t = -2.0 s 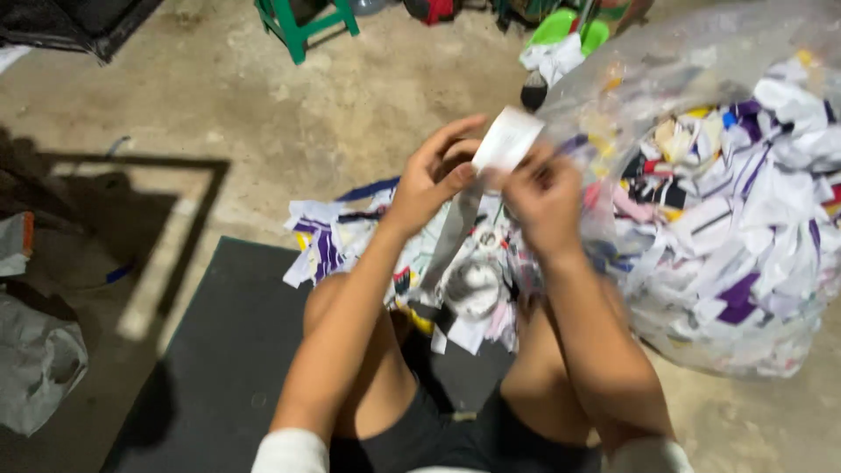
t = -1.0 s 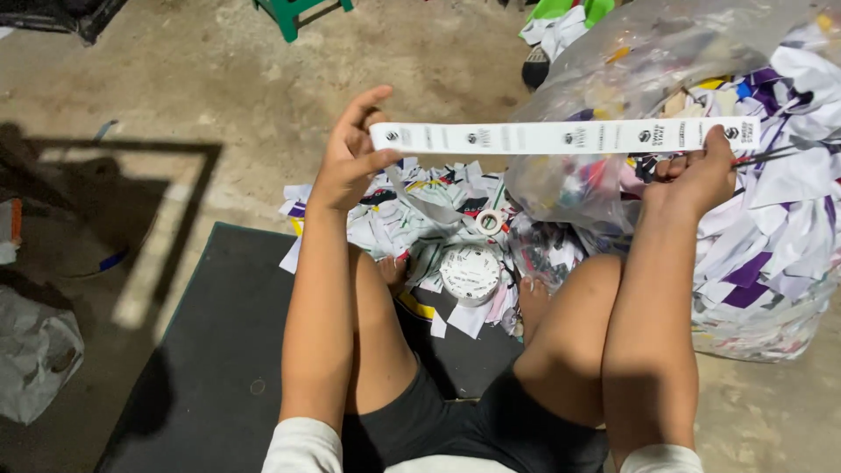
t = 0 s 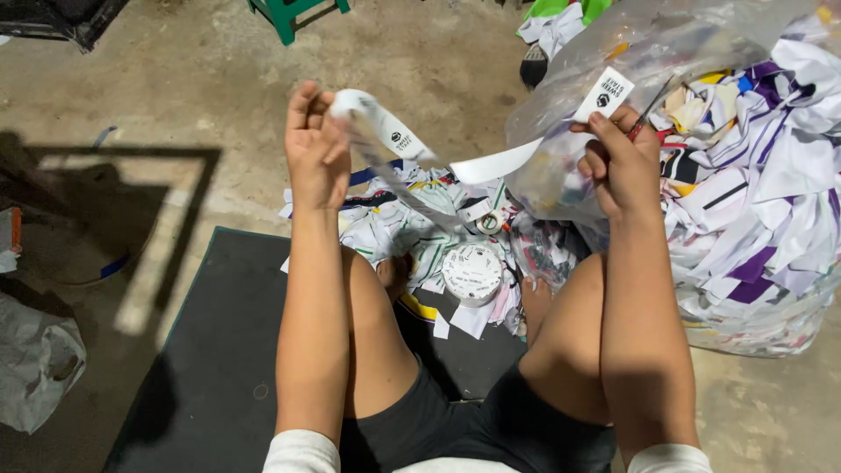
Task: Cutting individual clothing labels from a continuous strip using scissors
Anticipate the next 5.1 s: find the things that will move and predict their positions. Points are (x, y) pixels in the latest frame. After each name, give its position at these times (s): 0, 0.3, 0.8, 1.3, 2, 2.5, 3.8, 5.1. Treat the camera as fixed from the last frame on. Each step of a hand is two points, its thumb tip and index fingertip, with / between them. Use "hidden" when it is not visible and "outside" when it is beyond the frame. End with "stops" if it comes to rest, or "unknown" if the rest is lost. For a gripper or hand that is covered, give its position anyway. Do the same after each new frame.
white printed label strip: (440, 162) (500, 211) (405, 157) (418, 145) (410, 171) (413, 183) (487, 211) (499, 216)
red and green thread snips: (636, 130) (674, 194) (617, 212) (502, 169) (513, 175) (486, 192) (541, 152) (540, 169)
left hand: (337, 124)/(312, 86) (393, 176)/(405, 132) (347, 121)/(335, 102) (393, 118)/(389, 117) (395, 151)/(413, 152) (400, 161)/(414, 162) (439, 257)/(449, 235) (501, 208)/(510, 200)
right hand: (594, 116)/(608, 128) (688, 214)/(663, 233) (660, 200)/(574, 213) (481, 166)/(470, 159) (501, 148)/(478, 138) (475, 166)/(461, 137) (503, 157)/(512, 145) (508, 199)/(512, 167)

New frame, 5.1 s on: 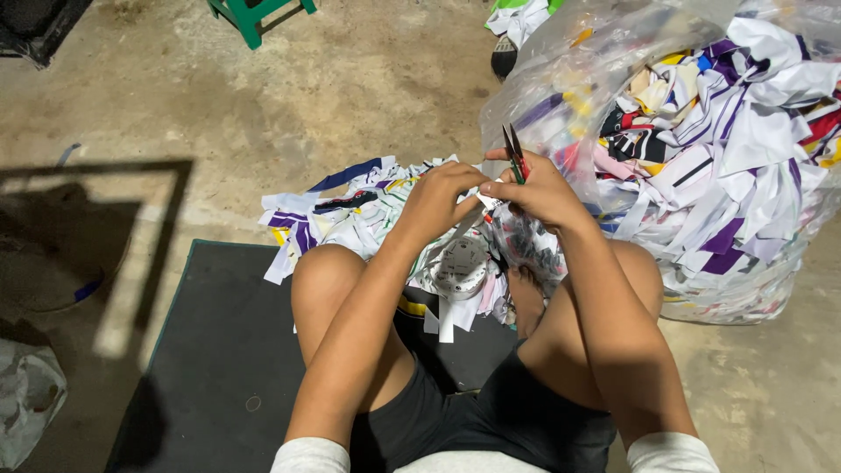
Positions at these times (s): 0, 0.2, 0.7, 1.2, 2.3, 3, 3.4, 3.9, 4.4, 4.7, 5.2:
white printed label strip: (478, 206) (470, 210) (476, 209) (469, 202) (408, 155) (487, 200) (482, 176) (481, 181) (446, 226) (434, 147) (451, 210)
red and green thread snips: (515, 158) (525, 150) (513, 155) (515, 156) (688, 134) (525, 166) (636, 143) (780, 148) (737, 182) (742, 182) (755, 149)
left hand: (480, 198)/(488, 190) (473, 191)/(478, 189) (476, 196)/(484, 186) (464, 176)/(466, 172) (242, 160)/(225, 126) (488, 205)/(493, 166) (416, 179)/(415, 158) (314, 217)/(326, 207) (292, 216)/(281, 211) (196, 168)/(193, 171) (267, 137)/(257, 113)
right hand: (486, 189)/(488, 158) (490, 179)/(496, 151) (486, 182)/(487, 159) (479, 177)/(476, 155) (626, 157)/(633, 138) (499, 193)/(496, 171) (586, 168)/(599, 144) (742, 131)/(755, 132) (764, 137)/(765, 145) (763, 138)/(763, 148) (708, 130)/(729, 138)

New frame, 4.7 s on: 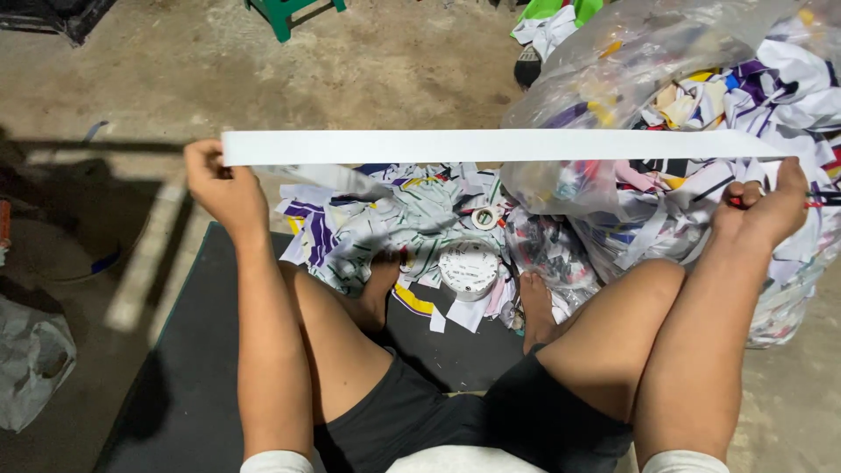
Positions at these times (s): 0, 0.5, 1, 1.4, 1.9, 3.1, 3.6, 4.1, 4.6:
white printed label strip: (460, 146) (472, 209) (465, 149) (493, 171) (493, 128) (489, 147) (488, 123) (477, 183) (500, 146)
red and green thread snips: (762, 204) (778, 171) (590, 164) (584, 160) (578, 157) (513, 193) (629, 155) (593, 157) (541, 165)
left hand: (230, 149)/(228, 152) (300, 124)/(292, 101) (474, 132)/(465, 101) (492, 188)/(497, 139) (418, 136)/(421, 139) (473, 160)/(459, 170) (368, 128)/(372, 125) (472, 204)/(458, 198) (485, 150)/(479, 119)
right hand: (787, 161)/(786, 171) (732, 149)/(753, 158) (537, 169)/(550, 143) (501, 177)/(507, 167) (572, 149)/(578, 146) (468, 197)/(517, 123) (595, 140)/(603, 122) (562, 148)/(581, 144) (514, 157)/(514, 151)

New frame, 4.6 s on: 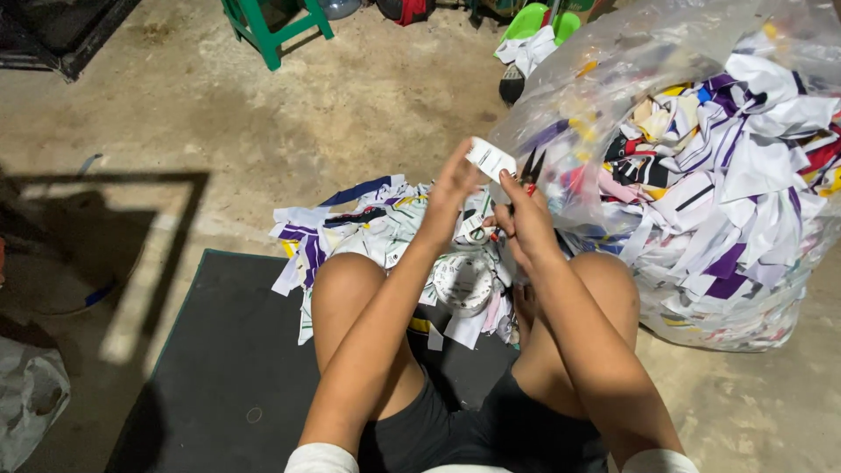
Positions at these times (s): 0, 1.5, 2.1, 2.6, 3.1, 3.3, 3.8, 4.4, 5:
white printed label strip: (488, 164) (460, 161) (466, 168) (474, 142) (483, 191) (505, 195) (471, 210) (477, 197) (456, 184)
red and green thread snips: (528, 180) (484, 188) (486, 183) (604, 175) (620, 181) (560, 181) (527, 183) (546, 188) (607, 175)
left hand: (472, 168)/(466, 139) (428, 151)/(446, 148) (458, 156)/(464, 153) (359, 139)/(364, 123) (420, 183)/(371, 156) (463, 197)/(438, 162) (474, 188)/(466, 151) (469, 200)/(464, 153) (414, 196)/(418, 167)
right hand: (502, 173)/(501, 168) (453, 184)/(464, 163) (460, 185)/(474, 151) (621, 147)/(592, 125) (635, 145)/(621, 140) (549, 159)/(532, 144) (503, 183)/(475, 162) (543, 168)/(509, 143) (613, 153)/(580, 125)

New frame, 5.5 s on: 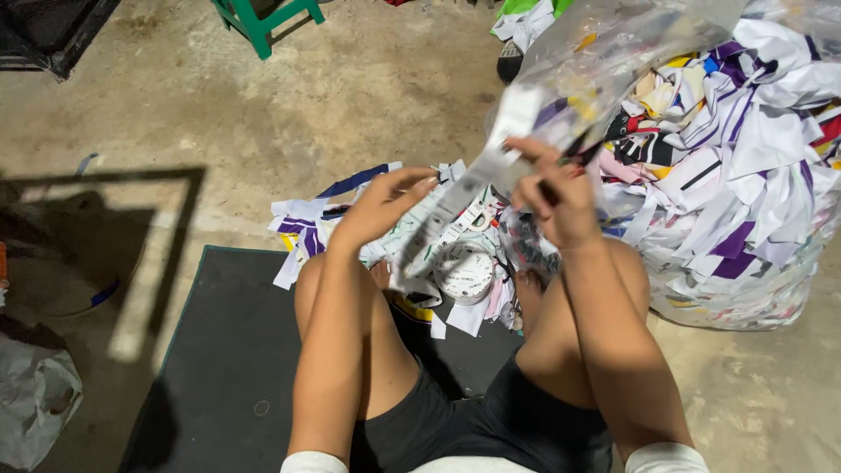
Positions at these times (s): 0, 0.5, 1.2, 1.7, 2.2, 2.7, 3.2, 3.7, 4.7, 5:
white printed label strip: (467, 191) (457, 206) (438, 217) (455, 217) (489, 219) (460, 228) (458, 232) (467, 238) stops
red and green thread snips: (568, 163) (513, 192) (485, 213) (547, 176) (587, 157) (546, 167) (528, 206) (514, 201) (506, 201) (506, 201)
left hand: (431, 182)/(438, 169) (451, 167)/(454, 153) (434, 155)/(436, 147) (471, 177)/(471, 162) (504, 217)/(495, 145) (483, 204)/(488, 173) (475, 201)/(474, 159) (487, 212)/(487, 165) stops
right hand: (544, 161)/(513, 139) (478, 205)/(461, 184) (459, 231)/(444, 212) (501, 179)/(498, 163) (534, 154)/(536, 156) (554, 187)/(549, 162) (530, 206)/(529, 200) (514, 205)/(525, 202) stops

